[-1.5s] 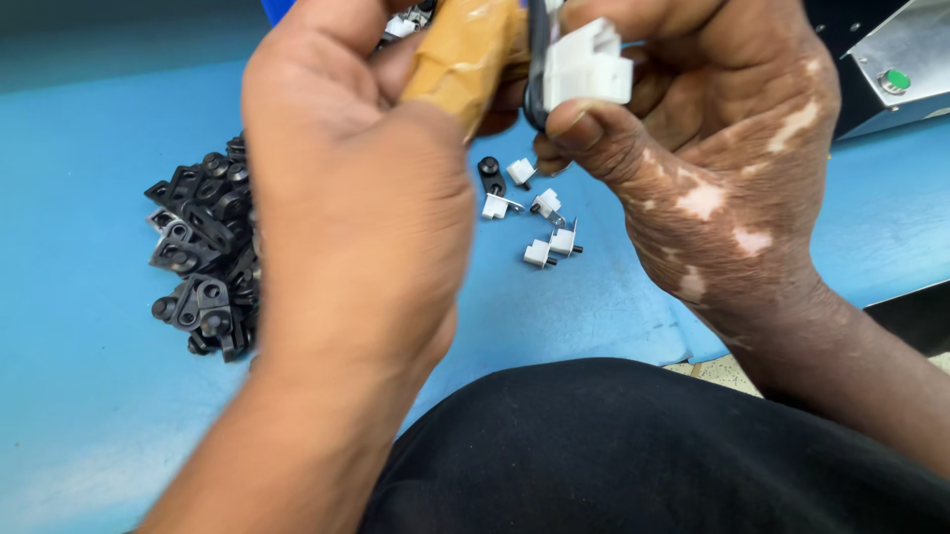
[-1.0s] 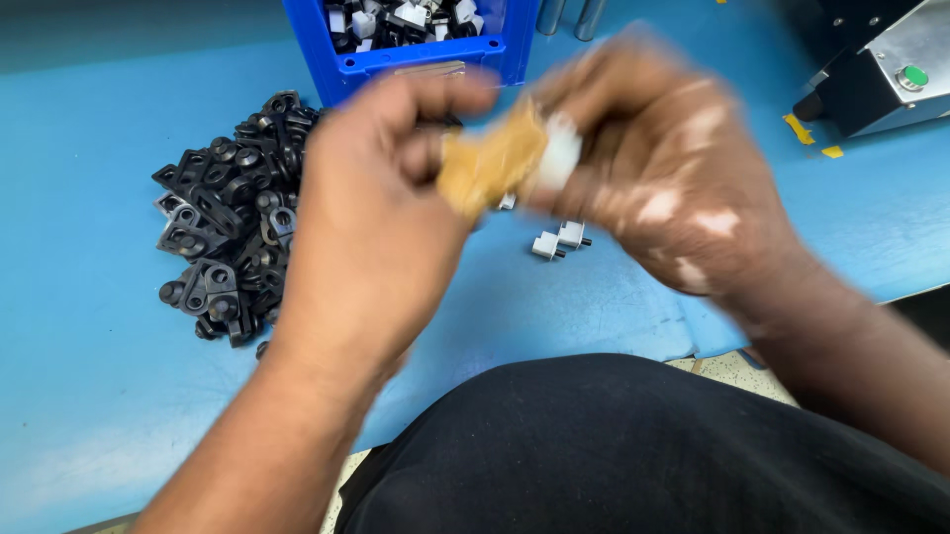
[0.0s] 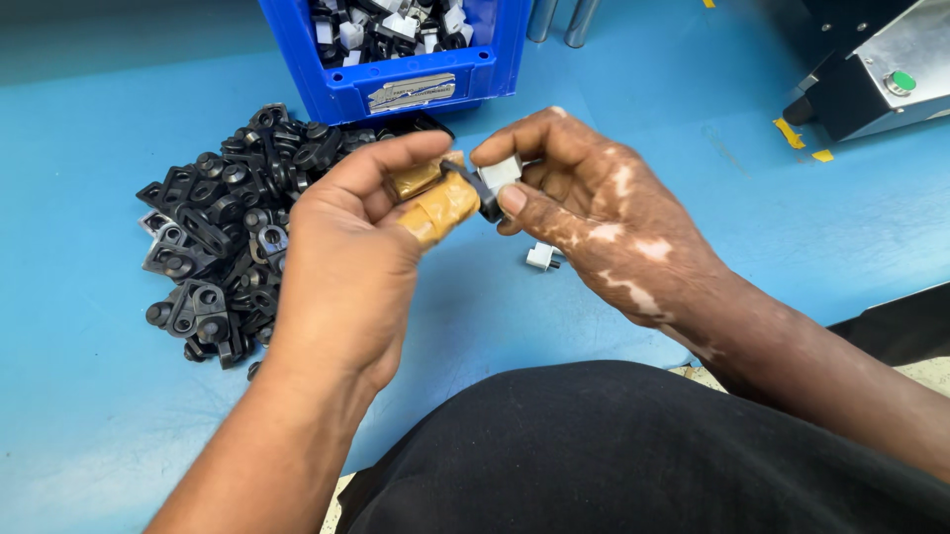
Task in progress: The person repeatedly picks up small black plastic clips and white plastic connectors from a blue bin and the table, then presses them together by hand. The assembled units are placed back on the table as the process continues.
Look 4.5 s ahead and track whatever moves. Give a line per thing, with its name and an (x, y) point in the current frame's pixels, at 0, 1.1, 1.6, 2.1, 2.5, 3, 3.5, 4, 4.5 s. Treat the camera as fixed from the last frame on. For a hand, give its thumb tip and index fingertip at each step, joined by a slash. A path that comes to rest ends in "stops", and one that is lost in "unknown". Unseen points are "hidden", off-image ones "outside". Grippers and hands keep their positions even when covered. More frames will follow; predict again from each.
white plastic connector: (500, 175) (539, 49) (582, 51) (571, 38) (566, 61) (560, 89) (543, 214) hidden hidden
black oval clip: (475, 190) (493, 61) (508, 71) (525, 82) (519, 91) (512, 102) hidden hidden hidden
white plastic connector: (540, 257) (540, 257) (540, 257) (540, 257) (540, 257) (540, 257) (540, 257) (544, 247) (606, 343)
left hand: (439, 230)/(448, 167) (471, 145)/(477, 44) (490, 81)/(492, 17) (479, 90)/(483, 15) (459, 88)/outside (500, 99)/outside (436, 227)/(441, 189) (436, 208)/(449, 186) (452, 199)/(459, 193)
right hand: (504, 199)/(489, 172) (543, 91)/(555, 55) (555, 100)/(613, 30) (574, 77)/(622, 32) (582, 91)/(600, 43) (531, 166)/(569, 82) (547, 215)/(537, 160) (543, 265)/(533, 236) (625, 363)/(560, 333)

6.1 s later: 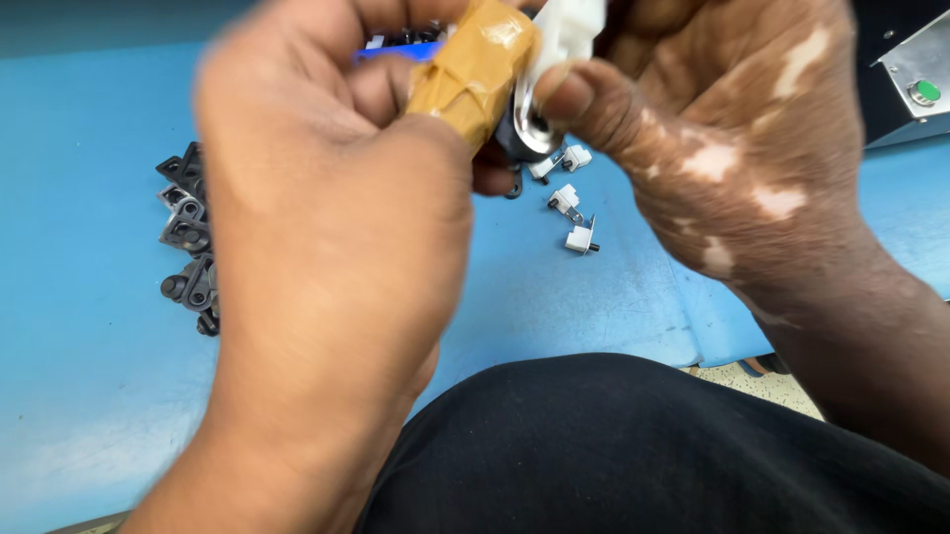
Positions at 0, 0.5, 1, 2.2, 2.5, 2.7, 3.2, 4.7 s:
black oval clip: (518, 119) (522, 98) (527, 74) hidden hidden hidden hidden hidden
white plastic connector: (580, 239) (580, 239) (580, 239) (580, 239) (620, 228) (622, 139) hidden hidden
black oval clip: hidden hidden hidden hidden (511, 226) (541, 202) (537, 124) (564, 125)
right hand: (575, 104)/(587, 38) (602, 12)/(611, 7) (545, 113)/(572, 33) (577, 238)/(556, 213) (592, 250)/(594, 227) (589, 188)/(588, 159) (612, 118)/(624, 33) (594, 92)/(610, 14)

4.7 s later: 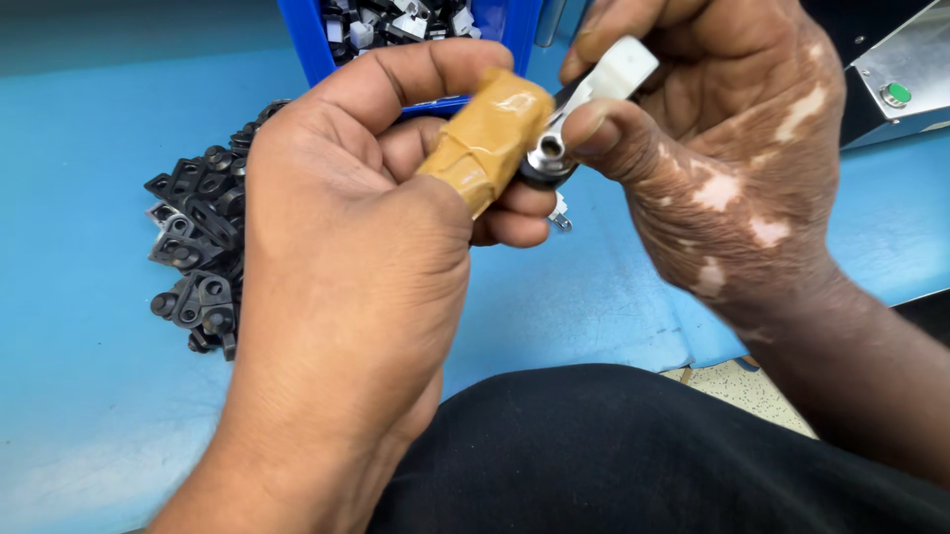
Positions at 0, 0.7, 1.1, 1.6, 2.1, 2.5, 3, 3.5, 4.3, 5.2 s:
black oval clip: (549, 144) (580, 75) (594, 67) (561, 127) hidden hidden hidden hidden hidden hidden
white plastic connector: (558, 209) (558, 209) (558, 209) (558, 209) (558, 209) (543, 255) hidden (592, 51) (622, 54) (604, 118)
black oval clip: (497, 186) (497, 186) (497, 186) (486, 205) (477, 220) (471, 229) (511, 184) (563, 101) (562, 125) (543, 99)
left hand: (492, 135)/(490, 94) (547, 106)/(522, 44) (613, 29)/outside (505, 205)/(479, 124) (465, 180)/(469, 162) (451, 244)/(467, 197) (466, 201)/(497, 187) (521, 140)/(524, 57) (510, 129)/(502, 84) (522, 84)/outside
right hand: (575, 116)/(590, 42) (595, 72)/(616, 64) (580, 188)/(640, 55) (519, 240)/(547, 149) (540, 162)/(545, 145) (546, 267)/(531, 244) (563, 193)/(563, 150) (611, 112)/(605, 68) (583, 116)/(596, 62) (581, 133)/(610, 61)

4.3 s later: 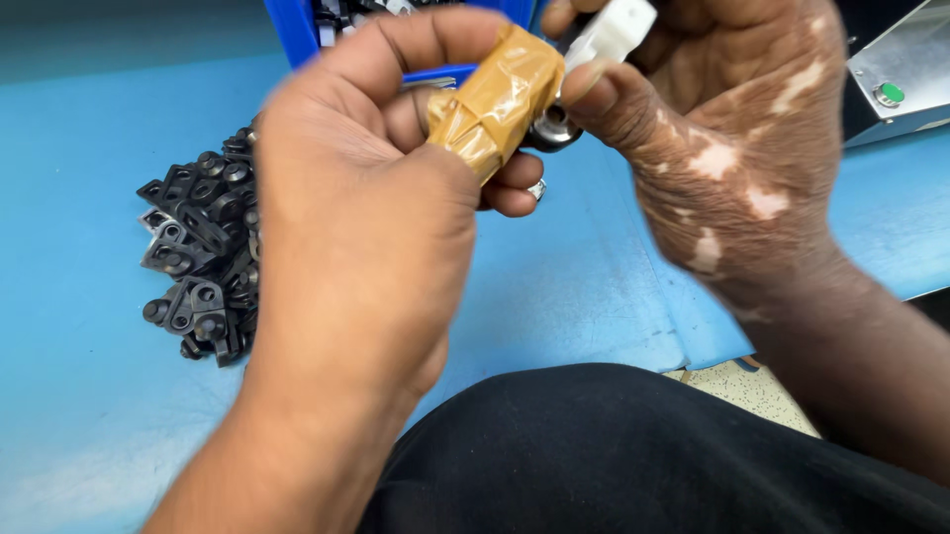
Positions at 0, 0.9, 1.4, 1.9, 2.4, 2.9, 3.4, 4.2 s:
white plastic connector: (612, 33) (602, 96) (621, 106) (562, 229) hidden hidden hidden hidden
black oval clip: (555, 114) (542, 85) (580, 76) hidden hidden hidden hidden hidden
white plastic connector: (533, 164) (533, 164) (533, 164) (533, 164) (533, 164) (547, 143) (560, 85) (594, 65)
black oval clip: hidden hidden hidden hidden (440, 194) (511, 178) (557, 162) (551, 163)
left hand: (502, 117)/(493, 71) (513, 70)/outside (549, 105)/outside (494, 251)/(471, 183) (447, 216)/(447, 188) (464, 177)/(493, 177) (521, 133)/(514, 79) (517, 153)/(509, 84)
right hand: (575, 101)/(587, 47) (573, 119)/(602, 46) (518, 203)/(612, 55) (529, 309)/(541, 240) (531, 219)/(520, 176) (550, 174)/(562, 113) (574, 119)/(563, 79) (572, 119)/(607, 26)

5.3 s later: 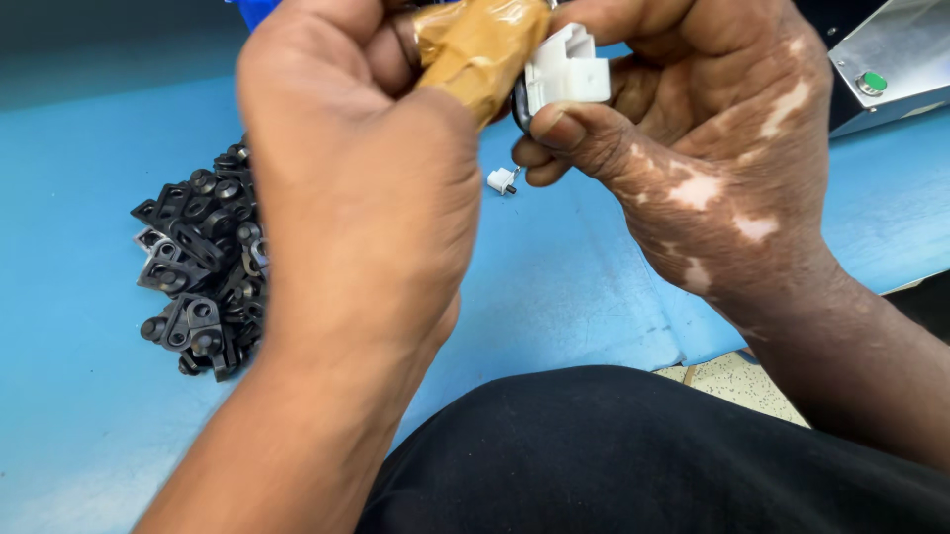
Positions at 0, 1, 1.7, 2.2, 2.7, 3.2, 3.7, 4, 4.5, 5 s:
white plastic connector: (502, 179) (502, 179) (545, 115) (534, 82) (533, 78) (564, 42) (619, 37) (611, 39) (541, 104) (479, 301)
black oval clip: hidden hidden (518, 168) (542, 156) (494, 142) (519, 123) (507, 58) (509, 45) (507, 115) (469, 303)
left hand: (500, 34)/outside (352, 225)/(364, 198) (474, 170)/(495, 120) (480, 140)/(491, 77) (460, 137)/(451, 85) (483, 94)/(483, 21) (475, 56)/outside (455, 100)/(470, 32) (457, 140)/(450, 20) (323, 230)/(324, 159)
right hand: (556, 120)/(570, 48) (501, 160)/(486, 140) (544, 145)/(549, 76) (529, 109)/(522, 69) (503, 135)/(542, 37) (550, 93)/(574, 11) (558, 98)/(570, 44) (556, 52)/(557, 48) (522, 153)/(575, 79) (501, 314)/(501, 272)

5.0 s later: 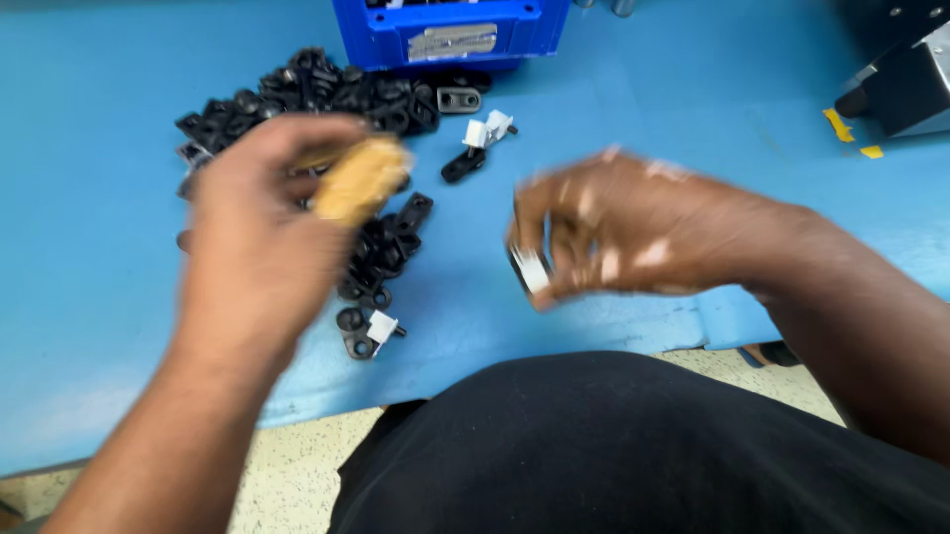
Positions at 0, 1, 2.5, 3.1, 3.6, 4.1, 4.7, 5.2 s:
white plastic connector: (382, 328) (610, 135) hidden hidden outside (686, 14) (573, 298) hidden
black oval clip: hidden (495, 211) (593, 60) (626, 70) (621, 48) (616, 27) (557, 298) hidden
left hand: (383, 176)/(391, 102) (499, 184)/(506, 164) (559, 96)/outside (564, 79)/(560, 9) (533, 65)/outside unknown
right hand: (551, 285)/(555, 242) (590, 168)/(595, 136) (634, 70)/outside (683, 44)/(689, 12) (636, 85)/(682, 21) (598, 128)/(690, 21) (562, 301)/(562, 238) (507, 158)/(476, 125)

